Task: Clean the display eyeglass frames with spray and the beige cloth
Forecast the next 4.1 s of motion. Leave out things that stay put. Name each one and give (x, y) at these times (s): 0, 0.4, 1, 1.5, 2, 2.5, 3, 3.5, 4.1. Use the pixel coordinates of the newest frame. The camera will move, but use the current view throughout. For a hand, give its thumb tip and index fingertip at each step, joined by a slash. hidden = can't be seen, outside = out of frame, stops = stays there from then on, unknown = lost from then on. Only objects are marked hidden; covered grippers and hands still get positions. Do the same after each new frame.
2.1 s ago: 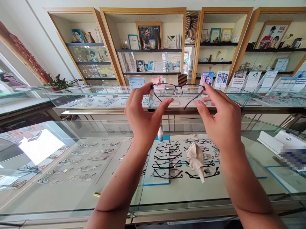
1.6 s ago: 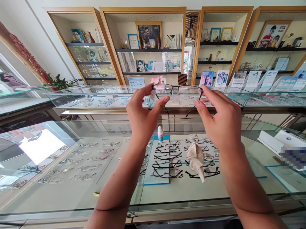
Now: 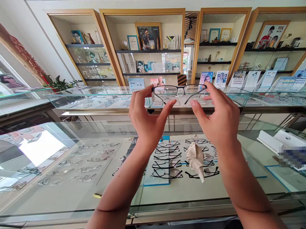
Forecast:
black half-rim eyeglasses: (180, 90) (180, 90) (177, 89) (176, 90) (178, 93) (178, 93) (180, 93) (179, 93) (181, 100)
left hand: (173, 100)/(155, 86) (173, 101)/(153, 85) (171, 99)/(155, 84) (169, 100)/(149, 85) (172, 102)/(146, 83) (173, 105)/(151, 84) (174, 106)/(154, 85) (175, 105)/(154, 82) (184, 112)/(173, 87)
right hand: (194, 102)/(198, 81) (194, 102)/(199, 79) (195, 101)/(198, 76) (200, 96)/(197, 78) (211, 91)/(202, 85) (214, 93)/(202, 84) (214, 91)/(203, 88) (208, 89)/(199, 87) (191, 102)/(189, 106)

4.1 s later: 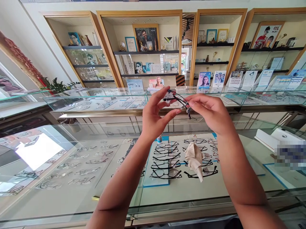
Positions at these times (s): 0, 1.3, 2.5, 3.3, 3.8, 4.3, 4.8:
black half-rim eyeglasses: (178, 101) (154, 140) hidden hidden hidden hidden hidden
left hand: (181, 113)/(170, 88) (162, 147)/(164, 153) (135, 147)/(138, 146) (135, 149)/(140, 147) (139, 143)/(142, 142) (137, 134)/(138, 134) (162, 123)/(158, 124)
right hand: (188, 102)/(186, 106) (163, 144)/(160, 148) (190, 134)/(189, 136) (189, 136)/(187, 135) (187, 136)/(186, 137) stops

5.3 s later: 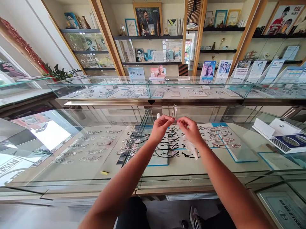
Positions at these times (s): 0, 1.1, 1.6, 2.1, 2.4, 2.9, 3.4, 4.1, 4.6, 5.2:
thin metal round eyeglasses: (174, 118) (176, 117) (177, 119) (178, 118) (169, 116) (163, 114) (173, 118) (183, 115) (180, 110) (177, 115)
small white spray bottle: (159, 118) (159, 118) (159, 118) (159, 118) (159, 118) (159, 118) (159, 118) (159, 120) (158, 111) (158, 117)
left hand: (175, 119)/(172, 121) (176, 122)/(174, 124) (177, 122)/(175, 125) (177, 123)/(176, 125) (171, 118)/(169, 120) (165, 115)/(164, 117) (175, 122)/(174, 124) (166, 124)/(166, 122) (163, 114)/(155, 111) (164, 115)/(162, 114)
right hand: (178, 122)/(177, 124) (184, 118)/(192, 111) (180, 122)/(183, 108) (183, 123)/(182, 108) (185, 121)/(183, 117) (182, 122)/(184, 121) (172, 127)/(171, 121) (178, 120)/(179, 116) (177, 117)/(176, 113) (175, 121)/(174, 118)

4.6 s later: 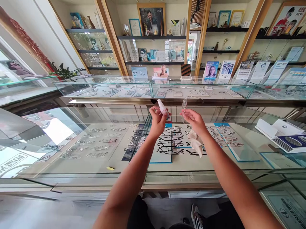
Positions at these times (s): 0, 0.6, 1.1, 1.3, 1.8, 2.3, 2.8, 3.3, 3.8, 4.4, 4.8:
thin metal round eyeglasses: (185, 109) (182, 113) (177, 117) (176, 118) (184, 112) (185, 112) (184, 112) (184, 111) (195, 106) (195, 105) (192, 108)
small white spray bottle: (164, 109) (164, 115) (167, 117) (168, 118) (171, 119) (162, 114) (166, 116) (170, 119) stops
beige cleaning cloth: (196, 143) (196, 143) (196, 143) (196, 143) (196, 143) (196, 143) (196, 143) (196, 143) (196, 143) (196, 139) (185, 132)
left hand: (168, 112)/(160, 109) (169, 113)/(166, 112) (166, 110)/(168, 118) (168, 111)/(169, 119) (173, 114)/(172, 121) (166, 113)/(165, 116) (169, 120)/(168, 117) (172, 123)/(169, 120) (192, 135)/(193, 134) (191, 135)/(190, 129) (180, 121)/(177, 119)
right hand: (182, 115)/(180, 112) (180, 119)/(178, 116) (177, 123)/(173, 122) (176, 125)/(172, 123) (183, 116)/(179, 115) (184, 116)/(180, 114) (184, 115)/(180, 114) (184, 114)/(179, 113) (195, 107)/(189, 106) (194, 108)/(190, 107) (193, 110)/(189, 109)

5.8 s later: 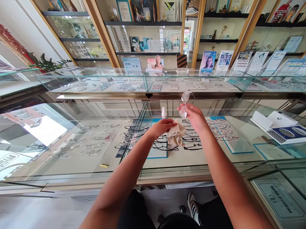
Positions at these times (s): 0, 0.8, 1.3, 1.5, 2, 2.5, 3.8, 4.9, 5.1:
thin metal round eyeglasses: (185, 104) (180, 106) (177, 107) (176, 108) (176, 108) (173, 109) (175, 110) (176, 111) (178, 110)
beige cleaning cloth: (176, 133) (173, 119) (173, 121) (174, 122) (172, 122) (171, 123) (173, 122) stops
left hand: (179, 124)/(175, 127) (172, 111)/(170, 112) (176, 116)/(178, 119) (179, 118)/(179, 122) (180, 117)/(177, 118) (173, 111)/(170, 122) (183, 121)/(178, 121) (179, 116)/(175, 123) (176, 113)/(175, 122)
right hand: (185, 106)/(181, 106) (179, 111)/(175, 109) (177, 112)/(173, 110) (178, 111)/(173, 110) (176, 112)/(170, 110) (175, 112)/(167, 110) (176, 110)/(171, 112) (174, 112)/(170, 113) (178, 110)/(174, 111)

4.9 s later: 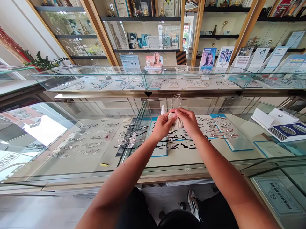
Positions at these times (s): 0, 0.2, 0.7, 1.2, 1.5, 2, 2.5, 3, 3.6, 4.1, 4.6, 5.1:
thin metal round eyeglasses: (176, 109) (178, 108) (174, 111) (173, 115) (172, 115) (171, 116) (173, 115) (172, 115) (174, 115) (170, 116) (171, 115) (167, 118)
beige cleaning cloth: (174, 120) (174, 121) (168, 113) (170, 116) (170, 116) (169, 115) (170, 118) (169, 118) (170, 119) (167, 116) (169, 117) (166, 118)
left hand: (179, 114)/(175, 121) (175, 111)/(175, 120) (163, 105)/(167, 113) (169, 109)/(170, 117) (174, 115)/(173, 114) (173, 110)/(171, 115) (170, 111)/(170, 115) (176, 114)/(172, 113) (170, 111)/(171, 116) (174, 111)/(170, 115) (168, 108)/(170, 110) (166, 107)/(165, 115)
right hand: (174, 110)/(169, 111) (178, 108)/(174, 109) (175, 112)/(172, 115) (173, 115)/(172, 121) (174, 115)/(173, 121) (171, 119)/(169, 126) (174, 116)/(174, 123) (172, 116)/(172, 124) (174, 116)/(175, 123) (169, 118)/(170, 125) (171, 115)/(170, 121) (165, 120)/(166, 127)

